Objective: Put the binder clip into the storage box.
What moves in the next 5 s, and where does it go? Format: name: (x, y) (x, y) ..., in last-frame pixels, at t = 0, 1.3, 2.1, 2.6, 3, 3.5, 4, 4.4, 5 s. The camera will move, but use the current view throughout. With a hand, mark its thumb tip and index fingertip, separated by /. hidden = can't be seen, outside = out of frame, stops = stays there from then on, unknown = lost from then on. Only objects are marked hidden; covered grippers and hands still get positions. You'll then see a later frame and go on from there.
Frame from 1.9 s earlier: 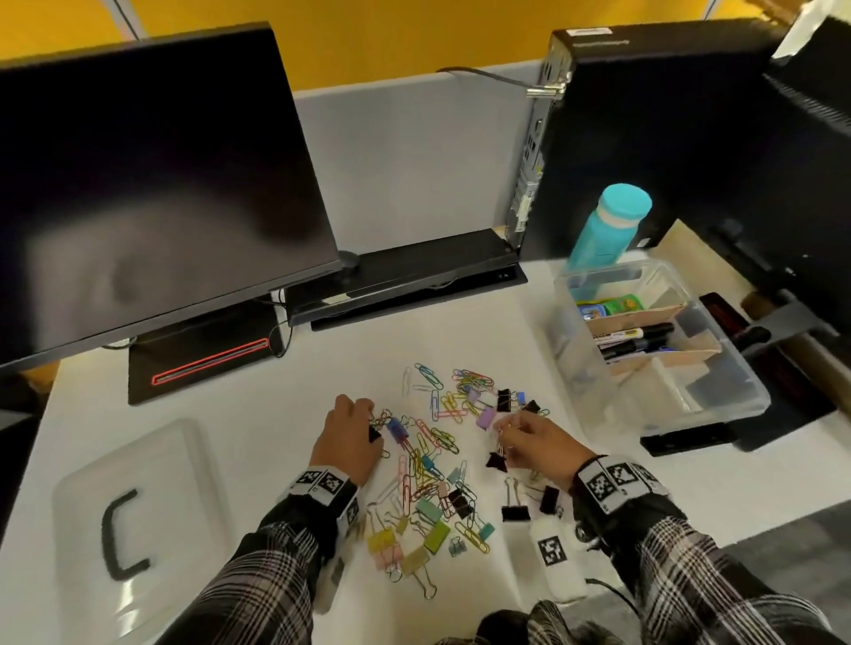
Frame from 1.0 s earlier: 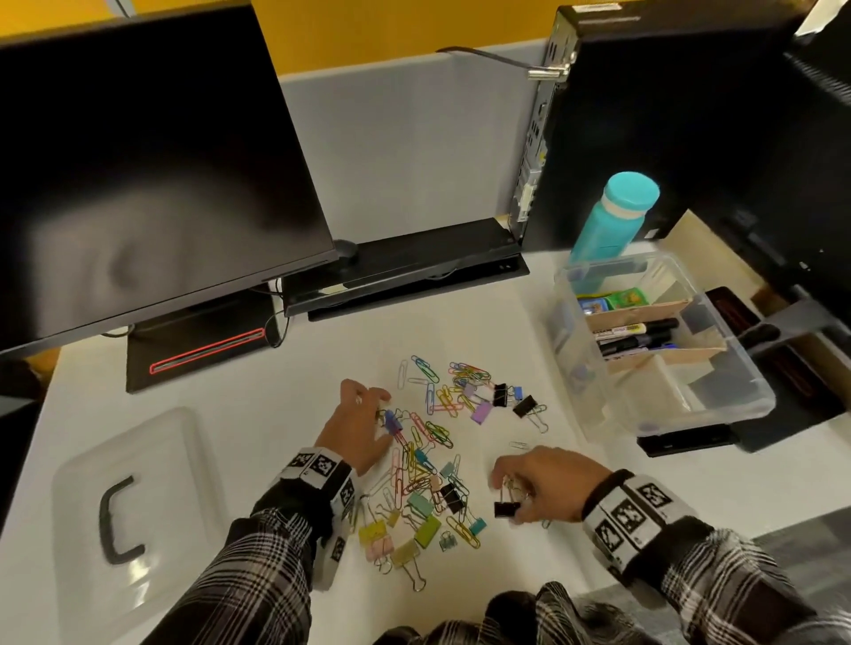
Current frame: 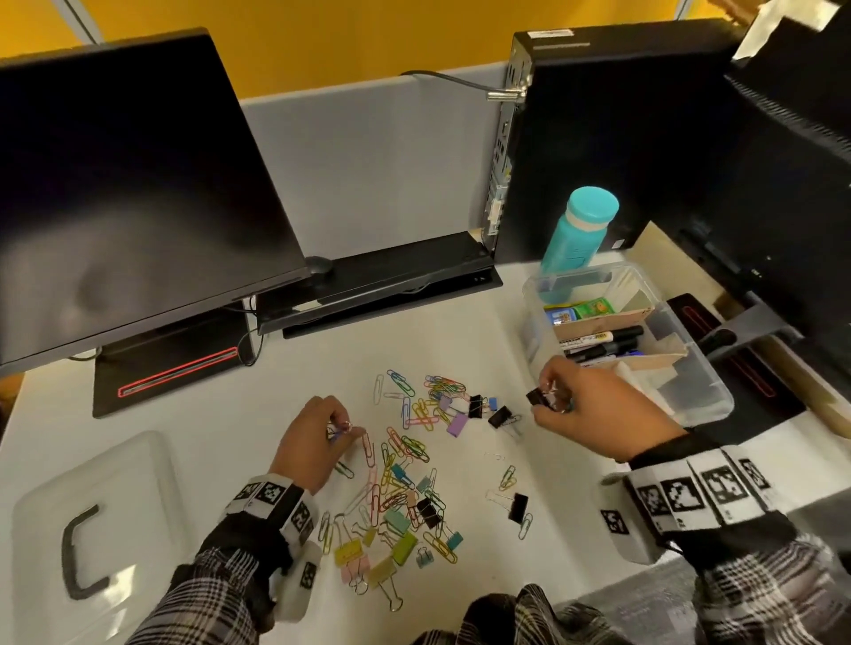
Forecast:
black binder clip: (500, 418) hidden (475, 411) (482, 408) (511, 432) (500, 430) (499, 428) (504, 446) (559, 413)
lilac binder clip: (456, 424) hidden hidden (443, 443) (446, 440) hidden hidden hidden hidden
left hand: (361, 429)/(343, 428) (610, 393)/(618, 381) (464, 430)/(476, 406) (448, 440)/(445, 433) (459, 454)/(451, 427) (425, 402)/(431, 399) (439, 401)/(440, 387) (434, 408)/(433, 413) (413, 418)/(418, 415)
right hand: (529, 410)/(541, 393) (652, 370)/(679, 338) (486, 415)/(471, 393) (478, 412)/(477, 405) (503, 407)/(513, 430) (489, 434)/(502, 420) (490, 392)/(486, 418) (474, 408)/(485, 423) (490, 409)/(495, 401)

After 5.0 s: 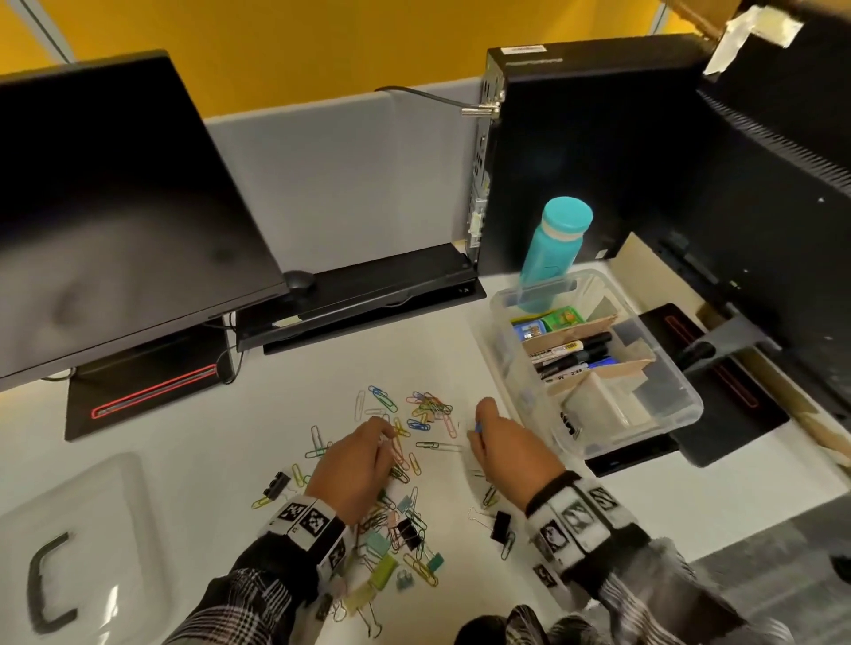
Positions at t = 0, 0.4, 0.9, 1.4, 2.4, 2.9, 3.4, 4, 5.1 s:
black binder clip: (541, 429) (582, 404) hidden hidden hidden hidden hidden hidden hidden
left hand: (391, 437)/(397, 433) (420, 441)/(427, 447) (536, 433)/(530, 440) (594, 429)/(607, 422) (369, 504)/(385, 481) (378, 499)/(382, 482) (377, 500)/(369, 485) (294, 497)/(297, 492) (279, 484)/(290, 461)
right hand: (470, 427)/(476, 418) (564, 398)/(570, 397) (650, 399)/(662, 360) (645, 406)/(652, 368) (448, 440)/(440, 424) (445, 434)/(447, 423) (440, 445)/(440, 432) (396, 512)/(408, 499) (406, 499)/(408, 494)

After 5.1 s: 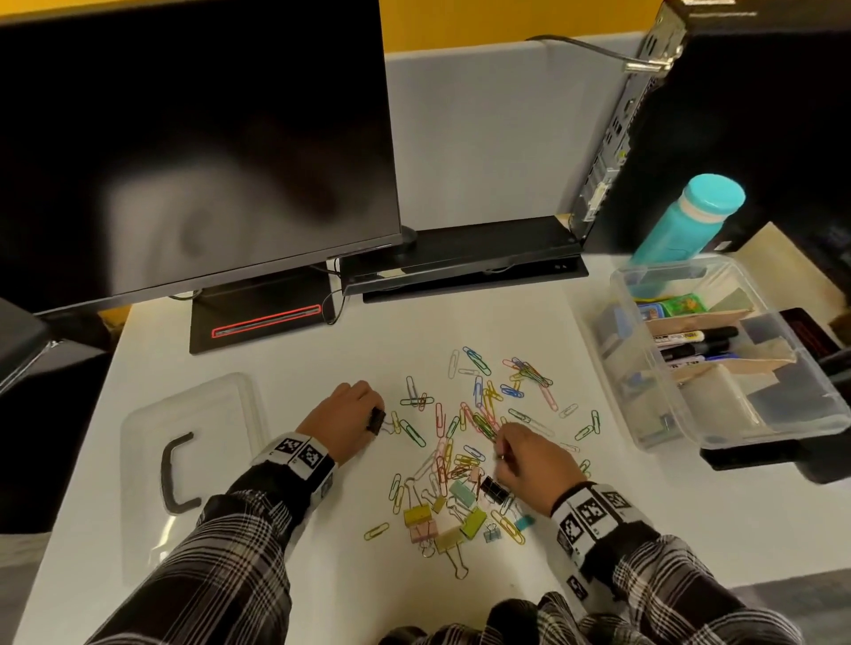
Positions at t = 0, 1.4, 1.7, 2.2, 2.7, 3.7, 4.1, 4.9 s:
lime green binder clip: (472, 523) (473, 493) (564, 409) hidden hidden hidden hidden hidden
yellow binder clip: (418, 515) hidden (415, 466) (436, 442) (667, 394) hidden hidden hidden
black binder clip: hidden (591, 505) (591, 505) (591, 505) (591, 505) (591, 505) (582, 500) (492, 485)
left hand: (377, 423)/(387, 404) (403, 511)/(427, 493) (424, 481)/(421, 444) (448, 452)/(435, 430) (691, 414)/(670, 374) (530, 502)/(533, 474) (509, 547)/(525, 524) (432, 443)/(426, 436)
right hand: (498, 459)/(501, 455) (457, 505)/(473, 480) (552, 427)/(559, 405) (685, 394)/(685, 394) (775, 394)/(788, 363) (621, 483)/(606, 469) (567, 501)/(567, 471) (494, 498)/(478, 465)

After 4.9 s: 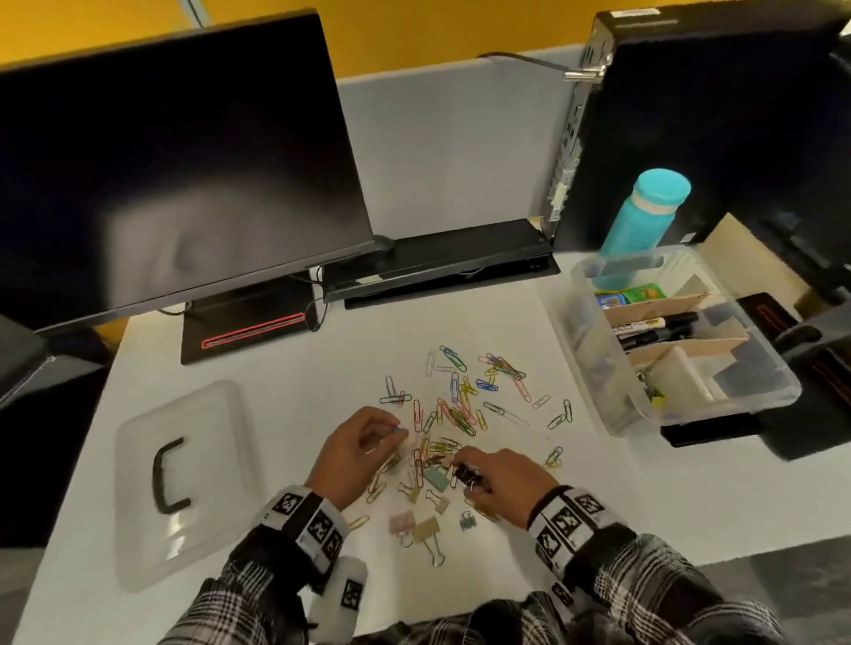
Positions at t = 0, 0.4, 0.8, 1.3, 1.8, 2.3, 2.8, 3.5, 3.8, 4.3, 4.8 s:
black binder clip: (467, 475) (487, 462) (510, 448) (500, 466) (491, 482) (480, 479) (484, 480) (491, 481) (494, 482) (496, 487) (498, 492)
pink binder clip: (402, 521) (402, 521) (402, 521) (390, 494) (379, 465) hidden hidden hidden (370, 455) hidden hidden
mustard binder clip: (425, 529) (425, 529) (425, 529) (425, 529) (425, 529) (425, 529) (426, 527) (445, 508) (487, 453) stops
left hand: (403, 434)/(398, 427) (375, 423)/(386, 416) (388, 479)/(410, 493) (401, 527)/(425, 502) (390, 468)/(386, 459) (366, 471)/(380, 474) (413, 497)/(420, 454) (420, 486)/(415, 475) (385, 426)/(384, 437) (385, 423)/(369, 452) (431, 463)/(422, 451)
right hand: (468, 487)/(453, 456) (479, 443)/(468, 447) (512, 431)/(495, 426) (459, 530)/(470, 506) (466, 486)/(475, 485) (462, 485)/(467, 482) (428, 528)/(438, 508) (437, 513)/(449, 504) (483, 430)/(471, 454) (433, 506)/(429, 480) (462, 460)/(459, 457)

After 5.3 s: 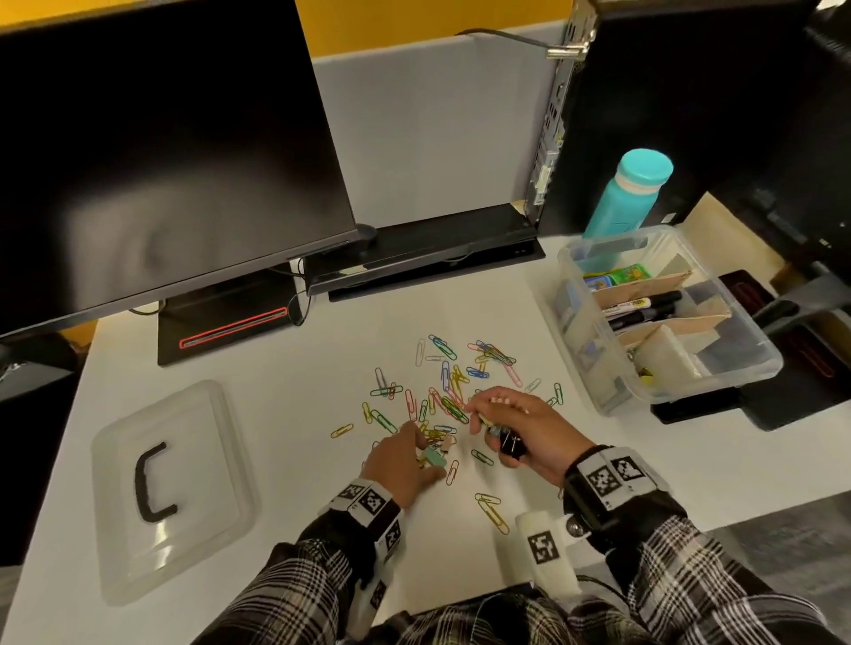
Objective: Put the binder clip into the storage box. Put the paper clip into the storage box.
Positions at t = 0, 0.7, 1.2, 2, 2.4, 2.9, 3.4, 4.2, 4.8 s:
mint green binder clip: (433, 457) (402, 468) (409, 455) (486, 407) (486, 418) (538, 377) (576, 366) (633, 351) (633, 351)
left hand: (447, 467)/(424, 446) (411, 474)/(400, 449) (418, 462)/(409, 436) (492, 419)/(487, 393) (497, 431)/(489, 407) (552, 392)/(544, 366) (665, 361)/(665, 336) (416, 452)/(398, 430) (398, 486)/(393, 472)
right hand: (478, 405)/(468, 410) (431, 446)/(427, 426) (450, 459)/(438, 436) (647, 366)/(640, 354) (641, 317)/(638, 321) (716, 320)/(694, 312) (720, 340)/(716, 305) (565, 502)/(554, 445) (493, 530)/(488, 498)

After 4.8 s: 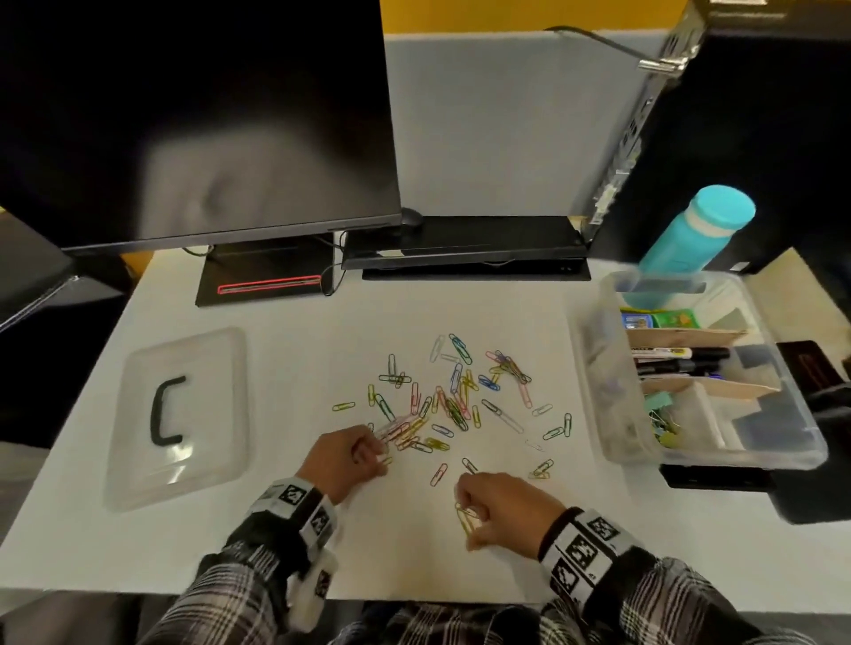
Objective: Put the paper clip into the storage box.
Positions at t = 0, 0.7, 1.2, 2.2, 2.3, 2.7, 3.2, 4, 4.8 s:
bunch of colored paper clips: (441, 406) (441, 406) (445, 407) (449, 407) (445, 408) (461, 417) (467, 426) (445, 424) (441, 418)
left hand: (383, 473)/(380, 459) (356, 432)/(358, 400) (393, 462)/(389, 408) (427, 365)/(441, 320) (440, 376)/(452, 322) (421, 427)/(455, 375) (424, 403)/(467, 364) (426, 468)/(422, 369) (438, 421)/(442, 401)
right hand: (463, 542)/(467, 509) (480, 491)/(501, 490) (537, 447)/(566, 407) (497, 370)/(508, 336) (484, 383)/(495, 345) (516, 421)/(502, 383) (543, 461)/(548, 418) (452, 478)/(485, 387) (459, 425)/(459, 407)

